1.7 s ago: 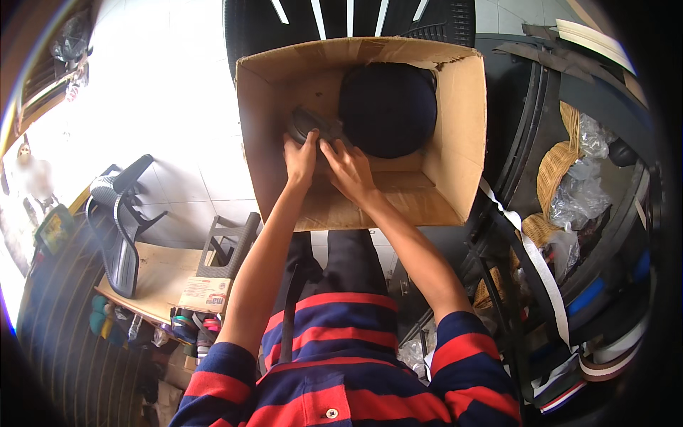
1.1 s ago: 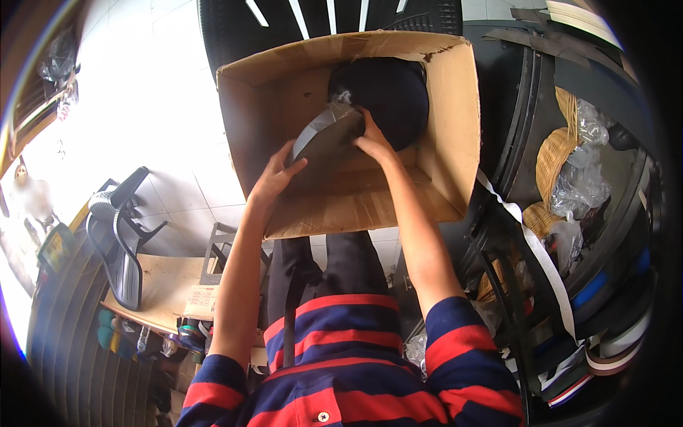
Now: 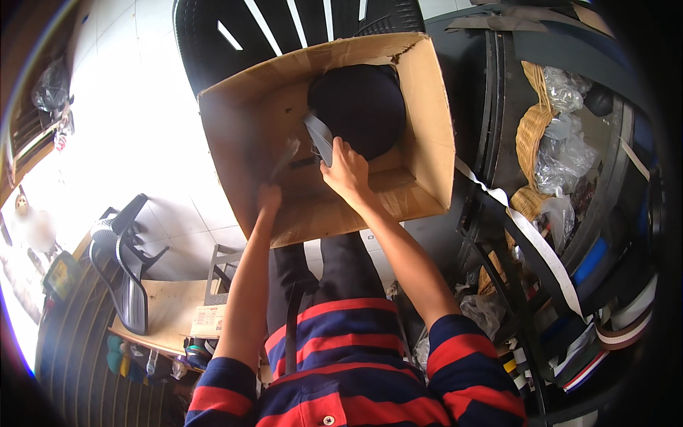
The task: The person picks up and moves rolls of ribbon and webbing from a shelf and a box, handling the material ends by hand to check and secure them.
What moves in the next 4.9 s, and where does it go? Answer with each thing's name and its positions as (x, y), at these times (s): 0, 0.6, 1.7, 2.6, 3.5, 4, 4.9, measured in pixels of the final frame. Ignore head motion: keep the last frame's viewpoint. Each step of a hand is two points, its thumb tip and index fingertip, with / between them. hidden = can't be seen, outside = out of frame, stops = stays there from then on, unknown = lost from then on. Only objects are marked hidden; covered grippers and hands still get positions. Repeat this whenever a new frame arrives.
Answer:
grey webbing roll: (320, 141) (345, 148) (302, 171) (307, 145) (320, 260) (452, 418) outside
left hand: (277, 191)/(274, 191) (285, 186)/(271, 177) (268, 179)/(282, 158) (284, 167)/(280, 160) (249, 228)/(221, 185) (289, 371)/(319, 355) (387, 425)/(413, 426)
right hand: (325, 161)/(337, 147) (349, 160)/(367, 155) (326, 184)/(328, 158) (317, 168)/(328, 162) (354, 309)/(373, 288) outside outside

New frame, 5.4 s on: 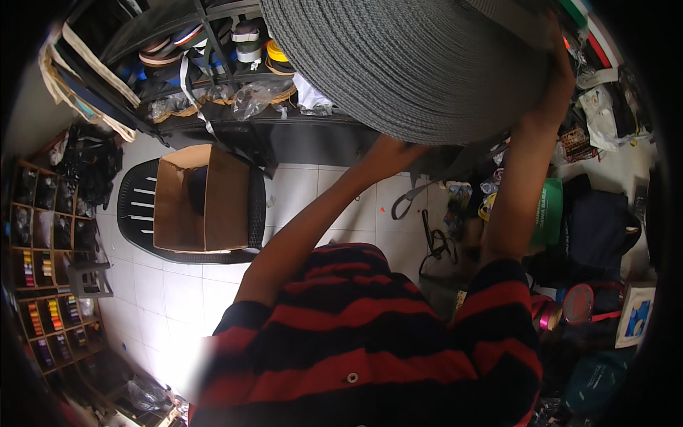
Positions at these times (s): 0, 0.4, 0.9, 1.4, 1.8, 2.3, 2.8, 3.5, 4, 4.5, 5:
grey webbing roll: (418, 53) (461, 61) (477, 63) (414, 103) (382, 155) (383, 157) (392, 146) (320, 93) (350, 79) (320, 91) (290, 186)
left hand: (429, 144)/(428, 126) (347, 124)/(350, 139) (247, 159)/(252, 178) (249, 133)/(251, 141) (336, 66)/(324, 62) (295, 79)/(253, 92) (288, 182)/(278, 177) (309, 86)/(293, 63) (324, 68)/(302, 38) (299, 81)/(273, 63) (284, 185)/(269, 148)
right hand: (553, 32)/(535, 5) (563, 53)/(548, 36) (555, 73)/(537, 56) (470, 94)/(458, 85) (413, 146)/(417, 134) (414, 147)/(421, 140) (417, 142)/(424, 140) (429, 170)/(427, 152) (400, 137)/(404, 139) (341, 182)/(328, 150) (335, 191)/(341, 182)

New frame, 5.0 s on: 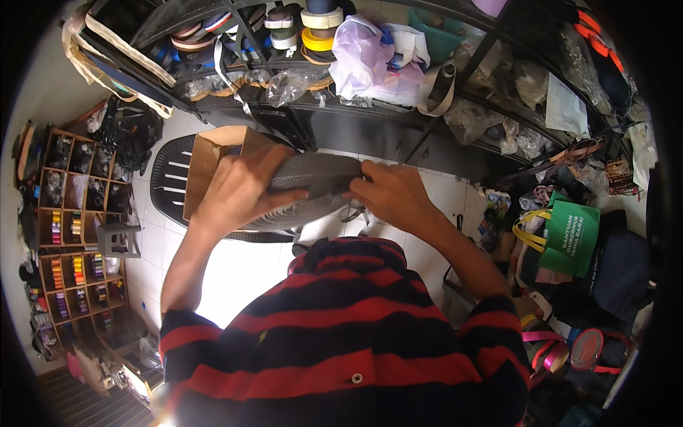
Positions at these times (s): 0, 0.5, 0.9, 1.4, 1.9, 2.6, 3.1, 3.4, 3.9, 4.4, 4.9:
grey webbing roll: (304, 190) (257, 253) (257, 197) (262, 177) (230, 180) (268, 234) (268, 178) (287, 171) (286, 142) (290, 140) (295, 145)
left hand: (296, 190)/(283, 151) (256, 248)/(251, 221) (248, 190)/(227, 166) (248, 174)/(228, 156) (223, 207)/(204, 183) (244, 256)/(248, 239) (275, 157)/(284, 104) (238, 118)/(274, 123) (205, 180)/(243, 154) (291, 181)/(269, 170) (291, 184)/(270, 173)
right hand: (352, 198)/(360, 189) (419, 172)/(429, 171) (405, 244)/(394, 229) (389, 246)/(375, 226) (397, 245)/(385, 231) (291, 221)/(277, 207) (303, 160)/(299, 127) (319, 150)/(313, 115) (332, 121)/(329, 103) (334, 130)/(338, 112) (340, 140)/(344, 123)

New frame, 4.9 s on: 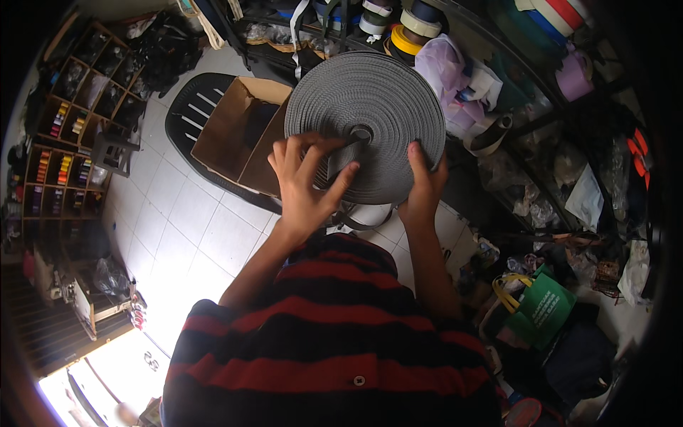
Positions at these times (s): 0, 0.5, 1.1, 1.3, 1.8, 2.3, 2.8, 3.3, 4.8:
grey webbing roll: (365, 128) (353, 139) (351, 146) (347, 148) (349, 152) (346, 183) (358, 181) (364, 190) (328, 201)
left hand: (351, 164)/(336, 144) (338, 166)/(328, 154) (336, 163)/(328, 157) (335, 155)/(326, 151) (331, 171)/(335, 152) (333, 202)/(333, 185) (338, 194)/(332, 176) (334, 192)/(331, 190) (293, 194)/(299, 188)
right hand: (413, 144)/(418, 129) (393, 152)/(401, 139) (384, 154)/(393, 145) (377, 157)/(389, 147) (380, 161)/(391, 149) (382, 206)/(379, 188) (371, 226)/(372, 204) (368, 229)/(388, 187) (337, 233)/(362, 201)

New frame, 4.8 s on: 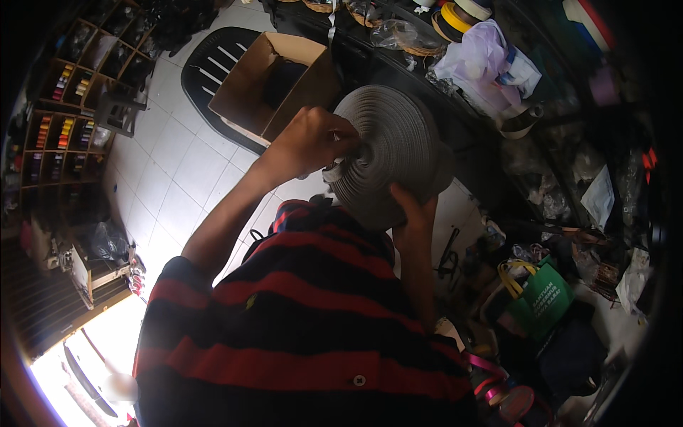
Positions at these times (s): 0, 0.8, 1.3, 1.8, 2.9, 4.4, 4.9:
grey webbing roll: (382, 155) (328, 153) (311, 148) (317, 150) (320, 140) (320, 143) (315, 144)
left hand: (350, 142)/(355, 137) (297, 150)/(296, 138) (293, 152)/(285, 137) (279, 162)/(273, 148) (288, 146)/(287, 132) (292, 141)/(295, 121) (296, 141)/(294, 133)
right hand: (393, 188)/(414, 159) (337, 189)/(360, 158) (318, 187)/(346, 153) (330, 182)/(357, 155) (330, 168)/(354, 144) (330, 160)/(349, 140) (318, 161)/(342, 139)

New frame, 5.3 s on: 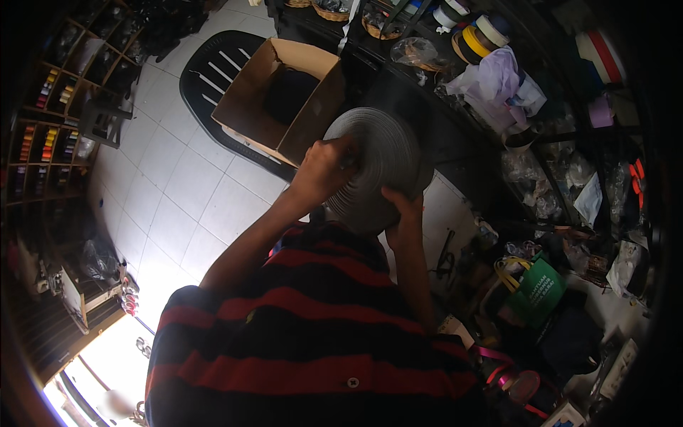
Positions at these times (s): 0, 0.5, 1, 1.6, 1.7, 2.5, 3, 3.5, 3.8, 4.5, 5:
grey webbing roll: (374, 169) (414, 143) (451, 133) (453, 129) (438, 115) (364, 129) (313, 124) (299, 133) (295, 134) hidden hidden
left hand: (354, 165)/(353, 150) (352, 179)/(349, 164) (319, 150)/(319, 129) (282, 158)/(289, 147) (261, 152)/(288, 144) (274, 126)/(284, 125) (264, 143)/(267, 142) (262, 150)/(263, 148) (263, 139)/(262, 135) (255, 134)/(251, 132) (242, 136)/(253, 130)
right hand: (386, 188)/(396, 165) (423, 173)/(446, 148) (482, 157)/(501, 143) (494, 157)/(508, 142) (492, 142)/(503, 124) (378, 130)/(373, 102) (310, 108)/(308, 101) (308, 123)/(298, 119) (309, 126)/(298, 120) (268, 138)/(266, 140) (272, 134)/(280, 137)

